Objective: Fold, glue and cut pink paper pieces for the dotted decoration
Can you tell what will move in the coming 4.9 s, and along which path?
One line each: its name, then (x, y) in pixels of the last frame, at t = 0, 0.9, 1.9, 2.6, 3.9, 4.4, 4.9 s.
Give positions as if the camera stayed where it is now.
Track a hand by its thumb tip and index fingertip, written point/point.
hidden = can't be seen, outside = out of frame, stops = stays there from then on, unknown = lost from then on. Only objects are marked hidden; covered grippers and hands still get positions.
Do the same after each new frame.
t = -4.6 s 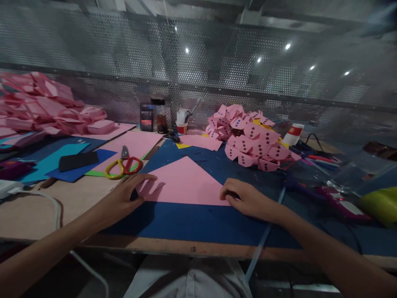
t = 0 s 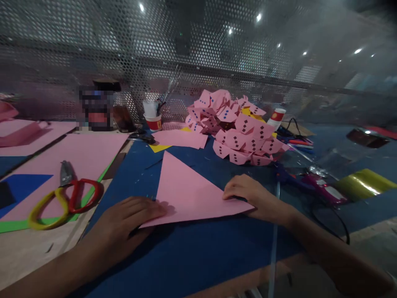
pink paper sheet with a pointed corner: (188, 195) (188, 207) (187, 191) (196, 204) (219, 119) (198, 192) (195, 205)
left hand: (153, 218)/(169, 210) (150, 219)/(168, 216) (154, 218)/(162, 209) (149, 199)/(162, 193) (188, 126)/(178, 125) (157, 171)/(151, 168) (155, 182)/(153, 187)
right hand: (232, 206)/(224, 202) (233, 206)/(227, 205) (227, 200)/(225, 198) (240, 188)/(232, 183) (264, 170)/(239, 154) (219, 192)/(210, 176) (212, 187)/(207, 186)

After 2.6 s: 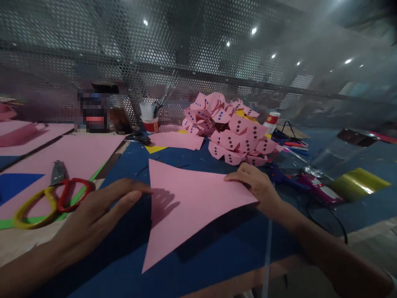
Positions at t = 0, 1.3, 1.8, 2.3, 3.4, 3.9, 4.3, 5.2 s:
pink paper sheet with a pointed corner: (188, 204) (207, 113) (187, 188) (186, 204) (193, 216) (194, 217) (194, 222) (193, 216)
left hand: (139, 196)/(153, 192) (177, 120)/(166, 118) (146, 165)/(141, 163) (146, 180)/(144, 186) (145, 190)/(144, 188) (142, 192)/(146, 190) (143, 193)/(149, 194) (142, 189)/(144, 185)
right hand: (233, 187)/(225, 182) (252, 164)/(230, 152) (209, 187)/(202, 172) (203, 185)/(200, 185) (209, 191)/(212, 193) (212, 191)/(211, 191) (218, 191)/(213, 190) (213, 190)/(209, 190)

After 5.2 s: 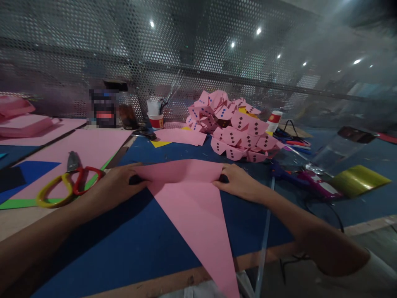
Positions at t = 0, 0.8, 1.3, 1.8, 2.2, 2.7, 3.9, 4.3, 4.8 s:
pink paper sheet with a pointed corner: (195, 205) (195, 206) (195, 207) (196, 211) (196, 211) (196, 212) (196, 217) stops
left hand: (148, 179)/(150, 176) (147, 180)/(147, 177) (146, 181)/(150, 181) (149, 182)/(153, 184) (148, 184)/(153, 185) unknown

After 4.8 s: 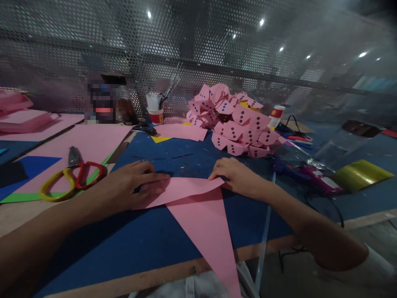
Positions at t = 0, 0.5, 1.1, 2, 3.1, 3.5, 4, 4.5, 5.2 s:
left hand: (158, 185)/(170, 178) (157, 188)/(173, 181) (163, 188)/(176, 179) (158, 191)/(174, 184) (164, 192)/(182, 185) (164, 194)/(182, 186) (164, 194)/(174, 194) (165, 194)/(182, 184) (164, 196)/(183, 185)
right hand: (217, 180)/(210, 183) (218, 178)/(210, 182) (220, 178)/(214, 181) (223, 179)/(217, 184) (223, 170)/(211, 176) (203, 175)/(189, 180) (200, 180)/(183, 186) (205, 179)/(188, 183) (220, 179)/(204, 183)

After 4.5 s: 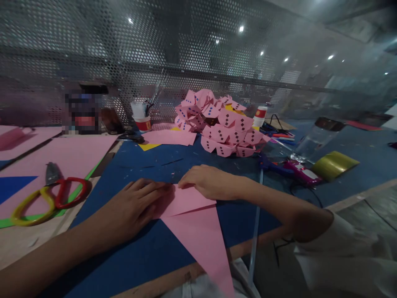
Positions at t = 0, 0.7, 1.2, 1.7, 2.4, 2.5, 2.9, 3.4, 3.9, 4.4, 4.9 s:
left hand: (156, 202)/(173, 190) (156, 205)/(174, 192) (154, 203)/(174, 193) (155, 203)/(176, 192) (158, 202)/(174, 196) (158, 202)/(174, 196) (155, 199)/(171, 194) (149, 195)/(164, 191) (142, 191)/(154, 192) (132, 188)/(142, 192) (129, 186)/(139, 192)
right hand: (195, 183)/(179, 189) (210, 181)/(195, 187) (223, 178)/(206, 186) (222, 177)/(207, 185) (194, 185)/(182, 192) (190, 186)/(182, 193) (198, 184)/(190, 193) (204, 183)/(196, 191) stops

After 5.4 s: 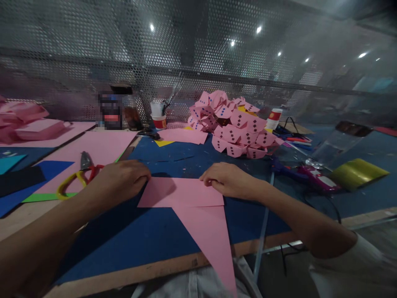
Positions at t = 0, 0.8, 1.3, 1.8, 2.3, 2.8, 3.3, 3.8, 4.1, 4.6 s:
pink paper sheet with a pointed corner: (197, 211) (196, 210) (196, 209) (194, 209) (195, 208) (192, 205) (192, 201) (188, 198) (187, 195) (188, 200)
left hand: (143, 174)/(148, 180) (163, 181)/(165, 179) (161, 180)/(167, 177) (163, 178)/(164, 178) (164, 176)/(163, 178) (161, 173)/(159, 175) (161, 170)/(158, 176) (158, 170)/(155, 174) (156, 168)/(153, 172) (160, 172)/(164, 168)
right hand: (214, 181)/(208, 188) (205, 182)/(203, 178) (206, 181)/(201, 179) (204, 178)/(201, 180) (207, 178)/(207, 179) (212, 175)/(211, 176) (215, 172)/(214, 172) (217, 168)/(217, 168) (209, 160)/(209, 162) (203, 167)/(205, 172)

